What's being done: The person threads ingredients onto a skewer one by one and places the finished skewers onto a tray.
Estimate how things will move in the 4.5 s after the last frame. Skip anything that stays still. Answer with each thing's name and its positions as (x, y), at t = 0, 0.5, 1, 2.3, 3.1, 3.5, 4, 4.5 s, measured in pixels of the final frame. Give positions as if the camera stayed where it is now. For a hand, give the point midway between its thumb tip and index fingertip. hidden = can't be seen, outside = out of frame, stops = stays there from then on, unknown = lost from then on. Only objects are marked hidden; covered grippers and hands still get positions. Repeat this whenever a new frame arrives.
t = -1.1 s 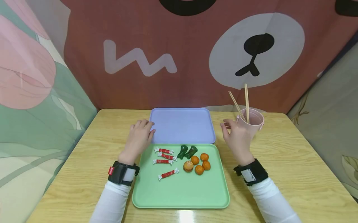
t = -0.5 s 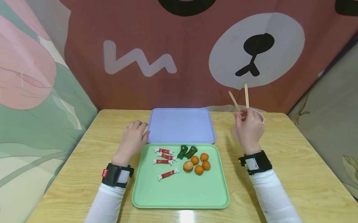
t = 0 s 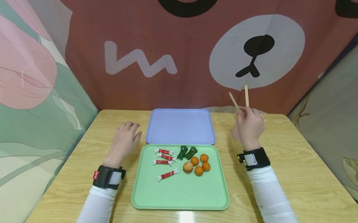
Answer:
wooden skewer: hidden hidden hidden (247, 112) (240, 116) (218, 116) (211, 121) (208, 123)
left hand: (141, 130) (134, 131) (132, 130) (155, 118) (177, 110) (190, 112) (203, 126) (203, 131)
right hand: (241, 109) (240, 108) (239, 108) (254, 98) (250, 100) (235, 107) (221, 116) (219, 117)

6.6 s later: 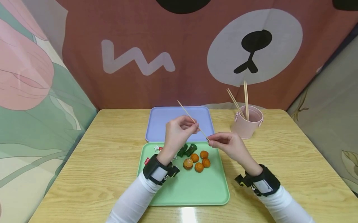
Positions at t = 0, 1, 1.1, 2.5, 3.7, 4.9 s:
wooden skewer: (194, 121) (214, 118) (215, 118) (212, 112) (198, 112) (190, 118)
orange ball: (195, 157) (195, 157) (195, 158) (193, 141) (161, 107) (160, 102)
left hand: (200, 124) (197, 155) (198, 157) (195, 141) (161, 107) (159, 102)
right hand: (210, 141) (234, 134) (235, 135) (233, 128) (221, 127) (217, 131)

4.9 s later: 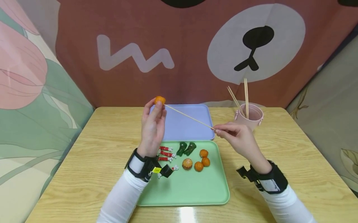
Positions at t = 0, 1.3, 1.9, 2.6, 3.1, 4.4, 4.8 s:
orange ball: (160, 101) (162, 103) (165, 104) (170, 107) (172, 108) (174, 110) (185, 116)
left hand: (158, 101) (161, 102) (164, 103) (170, 106) (172, 108) (176, 110) (185, 116)

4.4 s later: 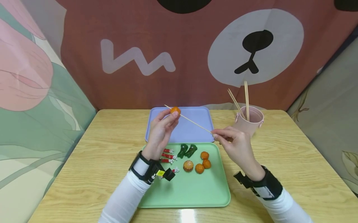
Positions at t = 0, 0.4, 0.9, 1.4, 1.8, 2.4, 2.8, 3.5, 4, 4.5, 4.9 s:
wooden skewer: (190, 120) (188, 119) (188, 119) (187, 118) (187, 118) (189, 116) (204, 109) (223, 111) (224, 110) (222, 111) (217, 106)
orange ball: (175, 111) (186, 117) (187, 118) (198, 126) (202, 129) (202, 130) (217, 124) (234, 126) (235, 125) (233, 125) (229, 119)
orange ball: (205, 155) (205, 155) (205, 155) (205, 155) (205, 155) (205, 155) (205, 155) (205, 155) (203, 156) (203, 156) (200, 146)
left hand: (177, 112) (186, 117) (189, 119) (198, 126) (203, 130) (204, 130) (209, 139) (208, 153) (206, 157) (205, 158) (203, 147)
right hand: (215, 135) (212, 136) (212, 135) (211, 136) (211, 136) (211, 138) (223, 132) (242, 133) (243, 132) (241, 131) (236, 126)

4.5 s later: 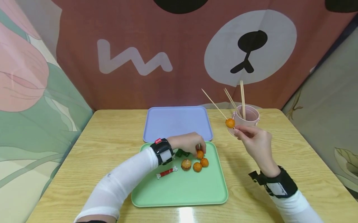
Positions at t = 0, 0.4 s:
orange ball: (230, 123) (225, 118)
orange ball: (200, 154) (198, 144)
left hand: (203, 156) (201, 146)

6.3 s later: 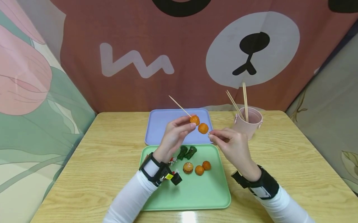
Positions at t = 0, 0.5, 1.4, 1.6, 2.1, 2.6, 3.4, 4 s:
wooden skewer: (190, 115) (190, 116) (206, 115) (212, 115) (218, 114) (218, 115) (206, 106) (200, 105)
orange ball: (203, 128) (204, 129) (219, 128) (226, 127) (232, 127) (232, 127) (221, 119) (216, 118)
orange ball: (195, 120) (196, 122) (212, 121) (218, 120) (224, 120) (224, 120) (213, 112) (208, 111)
orange ball: (200, 170) (200, 170) (200, 170) (200, 170) (200, 171) (201, 171) (187, 133) (173, 109)
left hand: (195, 121) (197, 122) (200, 150) (200, 161) (200, 171) (200, 171) (190, 134) (174, 110)
right hand: (212, 136) (212, 136) (227, 134) (233, 133) (240, 133) (239, 133) (229, 125) (224, 124)

